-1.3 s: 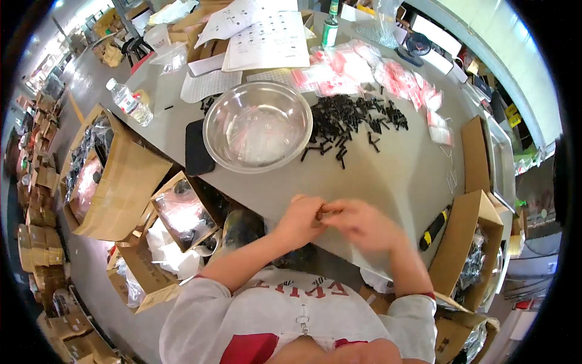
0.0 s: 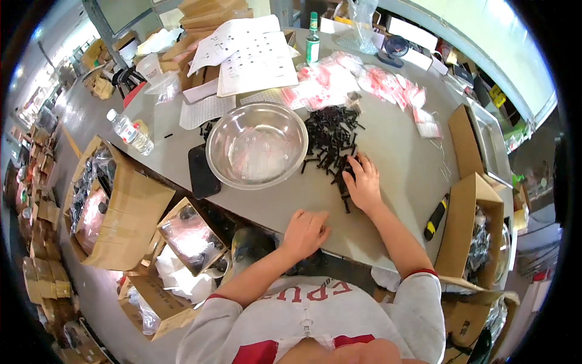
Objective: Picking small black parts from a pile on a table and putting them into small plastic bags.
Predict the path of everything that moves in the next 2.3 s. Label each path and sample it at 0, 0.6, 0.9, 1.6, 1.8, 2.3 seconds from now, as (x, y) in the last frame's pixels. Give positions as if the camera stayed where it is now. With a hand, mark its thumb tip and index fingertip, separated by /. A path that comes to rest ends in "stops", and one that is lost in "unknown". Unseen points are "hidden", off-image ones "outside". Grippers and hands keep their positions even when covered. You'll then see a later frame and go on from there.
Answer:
small bunch of black screws: hidden hidden (362, 209) (364, 219) (361, 225) (352, 219)
small clear plastic bag: hidden hidden (304, 257) (314, 266) (316, 269) (319, 265)
left hand: (326, 228)/(327, 218) (322, 246)/(319, 228) (319, 267)/(314, 249) (325, 278)/(322, 267) (325, 280)/(323, 269) (329, 277)/(326, 267)
right hand: (346, 173)/(351, 158) (337, 209)/(345, 185) (370, 220)/(367, 209) (370, 223)/(367, 210) (366, 227)/(361, 215) (359, 221)/(353, 210)

